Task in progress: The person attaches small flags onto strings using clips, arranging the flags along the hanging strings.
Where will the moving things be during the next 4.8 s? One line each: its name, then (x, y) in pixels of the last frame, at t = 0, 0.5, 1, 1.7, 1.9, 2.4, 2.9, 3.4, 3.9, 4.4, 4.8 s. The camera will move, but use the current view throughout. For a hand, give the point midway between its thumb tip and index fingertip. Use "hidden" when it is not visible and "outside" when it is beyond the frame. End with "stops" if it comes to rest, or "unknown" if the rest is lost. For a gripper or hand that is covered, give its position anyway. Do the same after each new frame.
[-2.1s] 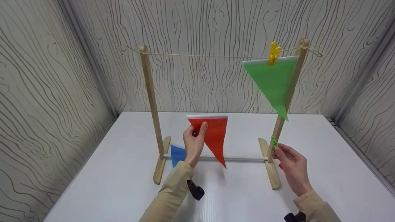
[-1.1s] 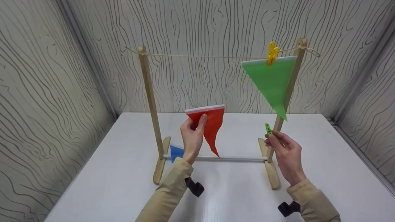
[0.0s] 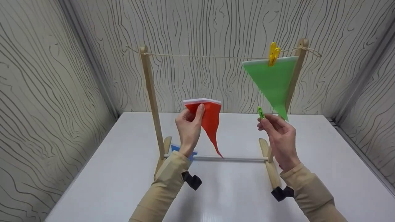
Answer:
red triangular flag: (208, 115) (209, 111) (205, 102) (209, 99) (208, 97) (205, 94) (208, 91) (210, 89) (214, 85) (215, 84) (217, 83)
green clothespin: (260, 113) (258, 106) (257, 95) (255, 83) (255, 80) (253, 72) (251, 66) (248, 60) (246, 55) (241, 53) (238, 49)
left hand: (207, 112) (206, 108) (207, 103) (207, 96) (207, 95) (205, 90) (204, 85) (205, 81) (209, 78) (211, 75) (211, 74)
right hand: (267, 124) (264, 118) (264, 107) (261, 95) (261, 92) (260, 84) (260, 76) (259, 67) (257, 62) (253, 55) (248, 51)

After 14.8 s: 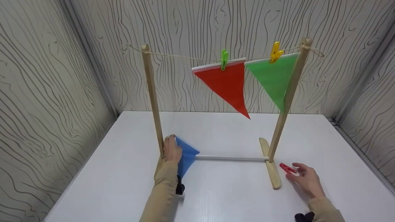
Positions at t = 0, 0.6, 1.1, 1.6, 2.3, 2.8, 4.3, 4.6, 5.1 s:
blue triangular flag: (186, 156) (187, 154) (189, 151) (187, 149) (187, 144) (186, 139) (187, 125) (186, 122) (185, 115)
red clothespin: (288, 168) (287, 168) (288, 168) (288, 168) (289, 162) (289, 154) (276, 140) (267, 134) (253, 123)
left hand: (182, 145) (182, 145) (188, 145) (188, 141) (187, 136) (186, 134) (177, 117) (176, 113) (173, 107)
right hand: (294, 174) (294, 175) (295, 177) (296, 177) (295, 169) (295, 162) (287, 147) (278, 141) (264, 128)

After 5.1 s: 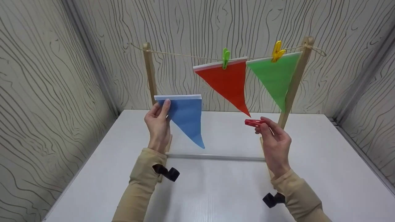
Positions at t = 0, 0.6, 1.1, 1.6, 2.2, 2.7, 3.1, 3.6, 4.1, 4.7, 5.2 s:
blue triangular flag: (186, 114) (183, 107) (180, 100) (177, 94) (177, 88) (174, 84) (173, 81) (174, 79) stops
red clothespin: (254, 123) (238, 106) (225, 91) (209, 75) (198, 62) (192, 51) (185, 48) (179, 48) (176, 50) stops
left hand: (174, 106) (169, 99) (165, 92) (161, 86) (161, 80) (159, 75) (158, 73) (158, 71) (158, 69) (159, 66) (160, 65)
right hand: (265, 128) (249, 110) (236, 95) (221, 79) (209, 63) (201, 50) (194, 46) (185, 45) (182, 46) (180, 47) (177, 48)

